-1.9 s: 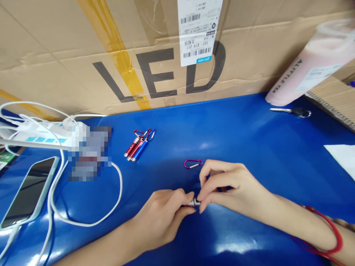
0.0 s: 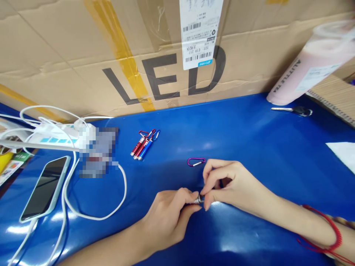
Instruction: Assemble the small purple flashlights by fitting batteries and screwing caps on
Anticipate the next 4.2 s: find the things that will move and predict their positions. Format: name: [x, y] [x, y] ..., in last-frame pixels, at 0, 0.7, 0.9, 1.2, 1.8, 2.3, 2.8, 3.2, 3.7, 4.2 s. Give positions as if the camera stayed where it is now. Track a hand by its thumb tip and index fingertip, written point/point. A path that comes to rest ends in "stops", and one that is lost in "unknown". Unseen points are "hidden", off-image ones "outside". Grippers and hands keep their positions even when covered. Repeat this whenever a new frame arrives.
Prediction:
purple flashlight body: [194, 200] [197, 197] [193, 196] [187, 196] hidden hidden hidden [195, 188] [192, 194] hidden
silver flashlight end cap: [201, 199] [201, 195] [202, 195] [201, 193] [202, 200] [200, 195] [198, 192] [200, 187] [201, 194] [199, 195]
left hand: [195, 203]/[197, 210] [193, 196]/[201, 196] [194, 195]/[201, 196] [197, 195]/[200, 193] [195, 200]/[196, 208] [192, 194]/[193, 205] [193, 195]/[195, 203] [191, 193]/[198, 198] [189, 195]/[195, 198] [182, 194]/[195, 203]
right hand: [196, 200]/[204, 201] [195, 200]/[205, 197] [196, 204]/[205, 198] [197, 200]/[203, 195] [203, 196]/[205, 206] [204, 190]/[202, 198] [201, 188]/[199, 197] [201, 184]/[200, 190] [204, 190]/[202, 202] [198, 191]/[205, 205]

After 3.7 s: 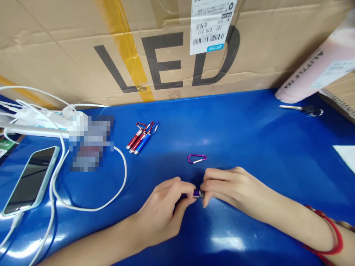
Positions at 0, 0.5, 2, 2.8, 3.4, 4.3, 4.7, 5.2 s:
purple flashlight body: [192, 194] hidden [189, 188] [192, 192] [197, 195] [187, 185] [189, 187] [192, 191]
silver flashlight end cap: [202, 194] [199, 195] [200, 187] [201, 191] [200, 190] [196, 185] [197, 187] [201, 191]
left hand: [189, 194]/[195, 199] [181, 193]/[195, 204] [192, 191]/[200, 184] [191, 193]/[197, 193] [191, 194]/[202, 193] [188, 187]/[201, 183] [188, 188]/[200, 183] [190, 191]/[195, 197]
right hand: [206, 191]/[202, 202] [199, 191]/[205, 205] [200, 185]/[208, 195] [204, 187]/[203, 198] [202, 188]/[206, 201] [206, 191]/[203, 176] [211, 182]/[203, 187] [202, 185]/[203, 191]

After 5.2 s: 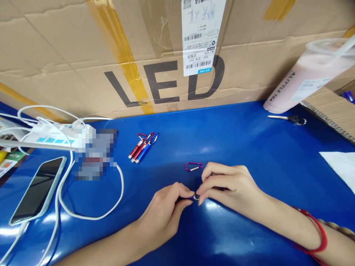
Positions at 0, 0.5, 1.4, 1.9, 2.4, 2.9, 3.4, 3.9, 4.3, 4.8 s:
purple flashlight body: [189, 197] [184, 196] [186, 198] [187, 196] [186, 193] [184, 196] [186, 204] [191, 204] [191, 204] [186, 194]
left hand: [187, 197]/[191, 202] [187, 196]/[193, 197] [189, 198]/[199, 193] [187, 195]/[197, 192] [187, 192]/[198, 190] [189, 197]/[198, 193] [189, 204]/[191, 210] [189, 205]/[192, 211] [191, 207]/[197, 207] [187, 196]/[197, 193]
right hand: [197, 191]/[198, 196] [195, 196]/[198, 198] [197, 196]/[199, 201] [193, 196]/[198, 200] [193, 195]/[198, 196] [203, 193]/[198, 197] [190, 201]/[199, 205] [190, 205]/[199, 207] [191, 202]/[200, 203] [193, 196]/[198, 195]

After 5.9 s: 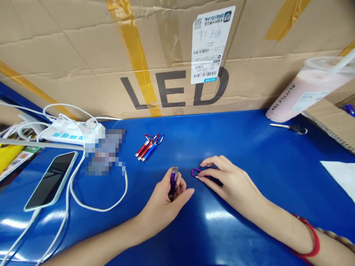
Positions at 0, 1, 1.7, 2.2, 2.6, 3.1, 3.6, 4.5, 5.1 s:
purple flashlight body: [173, 183] [173, 183] [175, 187] [189, 193] [191, 190] [192, 195] [186, 186] [198, 170] [186, 173]
silver flashlight end cap: [175, 170] [175, 173] [177, 177] [196, 189] [194, 187] [205, 193] [203, 185] hidden hidden
purple carabiner clip: [198, 174] [193, 191] [196, 194] [202, 180] [197, 181] [206, 192] [206, 185] [211, 184] [214, 183]
left hand: [191, 187]/[179, 189] [186, 183]/[177, 190] [190, 188]/[180, 194] [197, 192]/[197, 208] [196, 190]/[198, 205] [196, 198]/[195, 195] [190, 187]/[186, 189] [172, 170]/[176, 166] [181, 170]/[183, 172]
right hand: [202, 177]/[198, 178] [195, 197]/[188, 192] [197, 191]/[191, 194] [207, 183]/[196, 175] [204, 186]/[191, 176] [199, 196]/[190, 165] [195, 190]/[186, 176] [201, 171]/[189, 169] [199, 186]/[188, 163]

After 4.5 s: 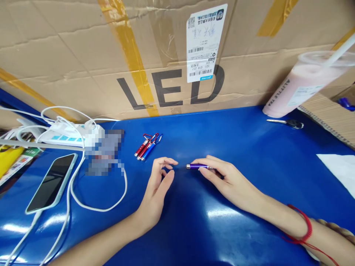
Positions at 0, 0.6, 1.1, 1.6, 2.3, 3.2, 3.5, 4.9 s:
purple flashlight body: [197, 167] [184, 170] [182, 168] [184, 179] [181, 175] [179, 176] [180, 176] [171, 179]
silver flashlight end cap: hidden hidden hidden hidden hidden [208, 166] [201, 170] [187, 178]
purple carabiner clip: [210, 180] [213, 179] hidden hidden [219, 181] [213, 167] [210, 170] [195, 177]
silver button battery: hidden [197, 173] [197, 175] [196, 172] [188, 169] [186, 170] [186, 170] [173, 169]
left hand: [171, 168]/[174, 164] [180, 167]/[182, 169] [184, 171]/[192, 168] [187, 182]/[195, 177] [184, 176]/[190, 172] [183, 178]/[189, 178] [184, 177]/[189, 178] [184, 178]/[178, 186]
right hand: [199, 168]/[188, 166] [198, 182]/[187, 160] [198, 177]/[194, 173] [203, 175]/[197, 172] [204, 175]/[208, 164] [200, 173]/[199, 167] [201, 178]/[195, 166] [198, 177]/[191, 172]

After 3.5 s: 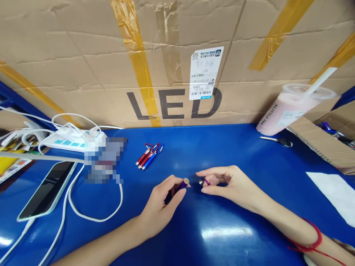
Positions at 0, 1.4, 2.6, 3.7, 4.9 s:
purple flashlight body: [180, 187] [172, 190] [174, 192] stops
silver flashlight end cap: [201, 182] [187, 189] [190, 197] [188, 192] [187, 192]
purple carabiner clip: [209, 182] [195, 188] [195, 190] [195, 198] [192, 190]
silver button battery: [186, 181] [174, 179] [177, 181] stops
left hand: [184, 188]/[189, 189] [184, 189]/[178, 196] [192, 199]/[186, 195] [186, 193]/[180, 198] [185, 193]/[178, 198]
right hand: [200, 190]/[195, 177] [197, 189]/[191, 183] [197, 182]/[186, 178] [191, 188]/[184, 183] [194, 196]/[188, 195]

